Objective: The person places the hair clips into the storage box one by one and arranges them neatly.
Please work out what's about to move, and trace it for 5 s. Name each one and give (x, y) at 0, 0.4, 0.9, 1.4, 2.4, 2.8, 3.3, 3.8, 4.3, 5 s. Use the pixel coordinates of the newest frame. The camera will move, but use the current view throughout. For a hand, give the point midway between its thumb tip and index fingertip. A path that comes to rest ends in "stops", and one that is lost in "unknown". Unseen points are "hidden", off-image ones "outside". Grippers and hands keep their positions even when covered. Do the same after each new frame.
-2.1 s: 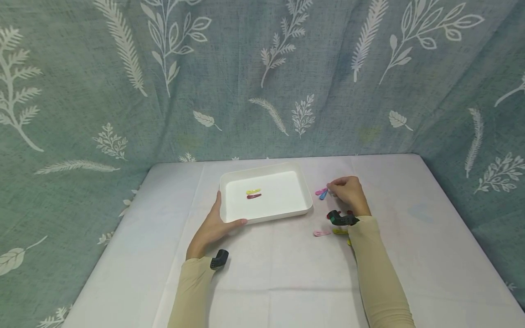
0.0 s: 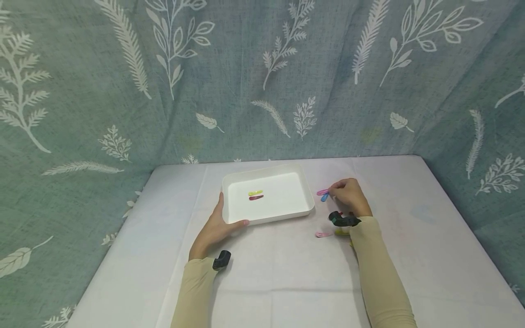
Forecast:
pink hair clip: (322, 192) (323, 191) (322, 186) (317, 182) (299, 182) (285, 184) (276, 186) (268, 190) (263, 193) (258, 200)
right hand: (320, 191) (321, 189) (319, 184) (314, 180) (297, 180) (283, 182) (272, 185) (265, 188) (260, 192) (254, 198)

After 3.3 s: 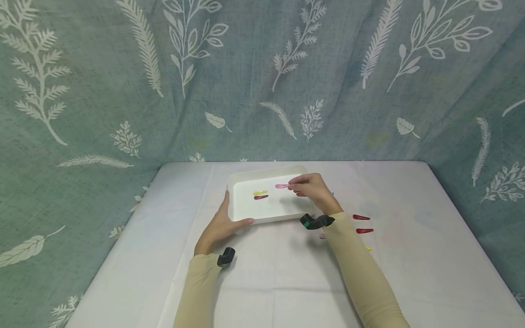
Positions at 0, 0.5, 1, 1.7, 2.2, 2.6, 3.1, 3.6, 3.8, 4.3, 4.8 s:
pink hair clip: (282, 186) (274, 190) (269, 193) (264, 199) stops
right hand: (278, 185) (271, 188) (265, 191) (260, 197) stops

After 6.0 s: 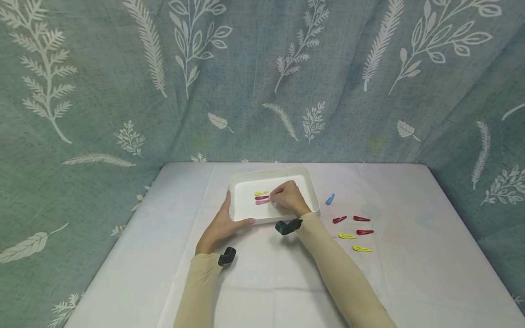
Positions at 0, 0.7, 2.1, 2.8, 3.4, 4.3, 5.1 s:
right hand: (261, 197) (276, 182) (320, 174) (326, 177) (327, 182) (325, 188) (325, 192)

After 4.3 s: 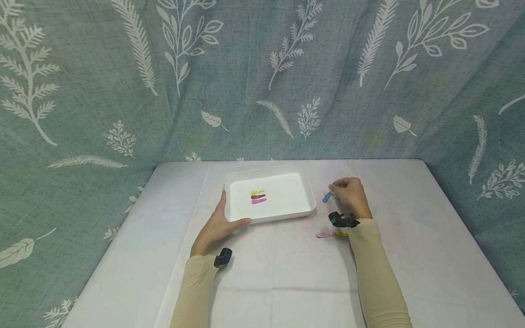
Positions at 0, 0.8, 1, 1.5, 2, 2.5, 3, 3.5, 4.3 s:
blue hair clip: (327, 197) (327, 198) (326, 198) (327, 197) (327, 198) (327, 197) (325, 193) (323, 189) (310, 187)
right hand: (321, 186) (321, 189) (321, 190) (320, 192) (320, 195) (321, 193) (320, 187) (318, 183) (306, 181)

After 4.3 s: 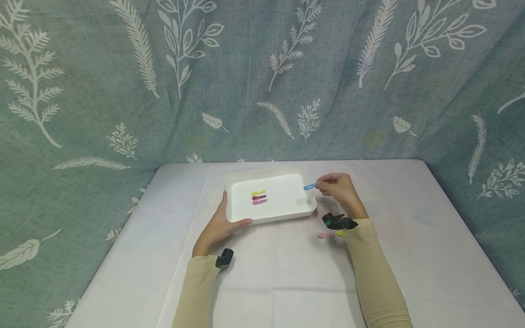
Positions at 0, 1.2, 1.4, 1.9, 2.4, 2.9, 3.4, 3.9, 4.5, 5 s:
blue hair clip: (310, 187) (284, 186) (281, 186) (275, 188) (270, 192) (265, 196) (262, 201) (262, 204) stops
right hand: (307, 182) (282, 184) (279, 185) (273, 187) (268, 190) (263, 194) (259, 199) stops

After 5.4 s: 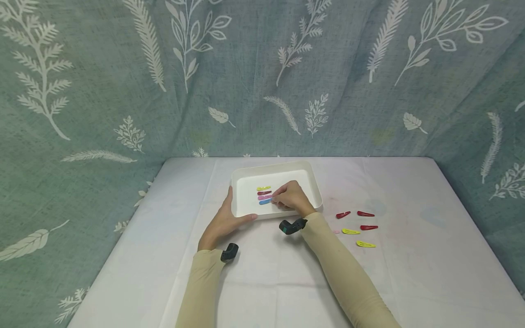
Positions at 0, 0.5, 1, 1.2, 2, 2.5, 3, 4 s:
right hand: (263, 199) (263, 199) (263, 199) (263, 200) (263, 200) (263, 198) (266, 188) (308, 173)

